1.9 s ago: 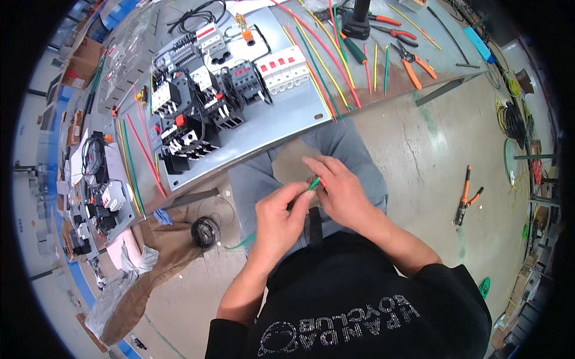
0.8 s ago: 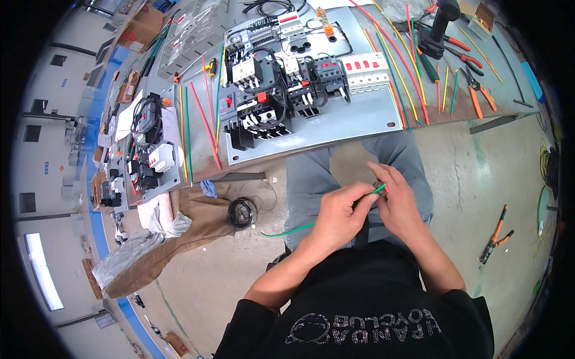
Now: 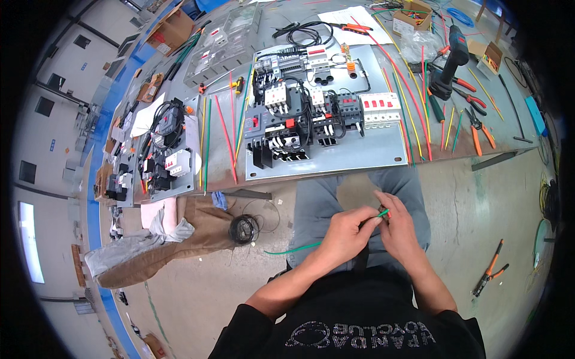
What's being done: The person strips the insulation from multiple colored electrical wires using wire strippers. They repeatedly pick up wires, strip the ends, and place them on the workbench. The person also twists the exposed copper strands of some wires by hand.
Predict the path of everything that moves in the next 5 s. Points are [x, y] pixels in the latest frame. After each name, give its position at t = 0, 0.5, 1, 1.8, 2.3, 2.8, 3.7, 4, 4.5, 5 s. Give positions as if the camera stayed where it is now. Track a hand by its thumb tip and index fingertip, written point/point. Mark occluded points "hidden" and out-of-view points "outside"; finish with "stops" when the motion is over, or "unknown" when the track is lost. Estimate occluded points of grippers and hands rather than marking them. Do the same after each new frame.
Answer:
long green wire: [316, 245] [316, 247] [317, 246] [374, 216] [373, 217] [373, 217] [315, 244] stops
left hand: [377, 220]/[379, 213] [375, 220]/[376, 216] [376, 220]/[376, 216] [370, 221]/[370, 219] stops

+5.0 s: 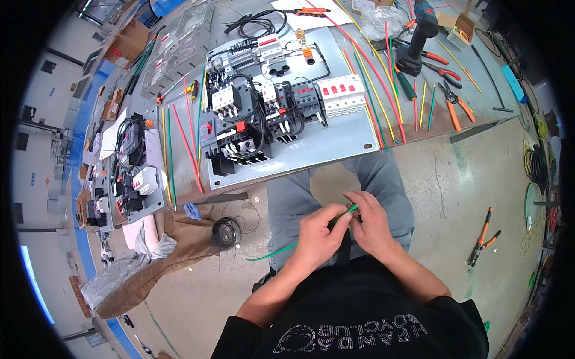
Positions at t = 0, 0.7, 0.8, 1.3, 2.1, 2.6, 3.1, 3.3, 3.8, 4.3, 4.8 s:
long green wire: [294, 246] [297, 244] [296, 244] [297, 245] [297, 244] [316, 233] [300, 243] [303, 242] [305, 240] [298, 245] [301, 245]
bunch of longer yellow, green and red wires: [199, 112] [199, 112] [199, 112] [199, 112] [199, 112] [199, 112] [199, 112] [195, 125] [188, 127] [182, 120] [211, 111]
red-handled wire strippers: [354, 212] [358, 212] [358, 211] [358, 211] [357, 212] [356, 212] [354, 215] [350, 218] [344, 218] [346, 221] [337, 222]
left hand: [348, 215]/[346, 212] [350, 215]/[348, 210] [350, 215]/[348, 210] [349, 215]/[348, 210] [347, 216]/[346, 210] [312, 214]/[308, 205] [192, 151]/[184, 144] [197, 150]/[190, 150] [192, 142]/[189, 150] [177, 143]/[181, 151] [213, 133]/[222, 140]
right hand: [352, 216]/[348, 193] [354, 215]/[349, 193] [354, 214]/[349, 193] [355, 215]/[348, 194] [354, 214]/[348, 195] [351, 216]/[347, 199] [349, 218]/[346, 203] [344, 222]/[344, 205] [341, 223]/[342, 206] [341, 225]/[340, 211] [336, 228]/[335, 213]

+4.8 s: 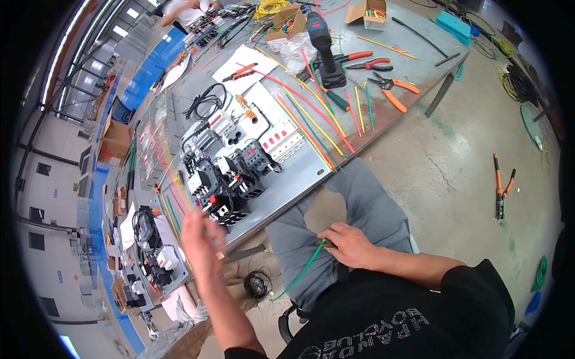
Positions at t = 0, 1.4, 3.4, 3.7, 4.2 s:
long green wire: [302, 274] [315, 267] [313, 267] [308, 274] [303, 279]
bunch of longer yellow, green and red wires: [184, 197] [316, 112] [335, 114] stops
bunch of shorter yellow, red and green wires: [310, 133] [310, 133] [297, 131] [178, 161] [168, 230]
red-handled wire strippers: [327, 244] [340, 245] [341, 244] [343, 244] [347, 243]
left hand: [195, 211]/[203, 213] [340, 124]/[337, 128] [307, 165]/[311, 150] [182, 196]/[168, 191] [184, 246]/[181, 237]
right hand: [328, 250]/[322, 237] [338, 249]/[333, 237] [337, 249]/[333, 238] [339, 248]/[335, 239] [342, 246]/[336, 239]

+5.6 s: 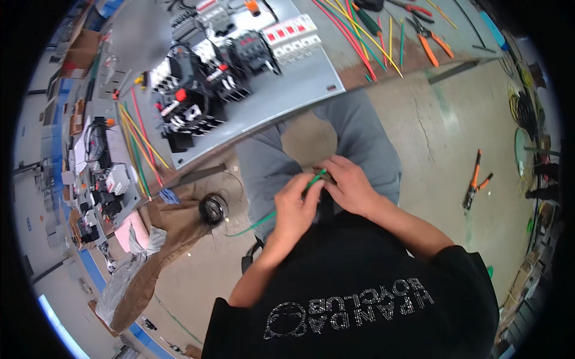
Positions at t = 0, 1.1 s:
right hand: [325, 182]/[321, 170] [321, 182]/[312, 160]

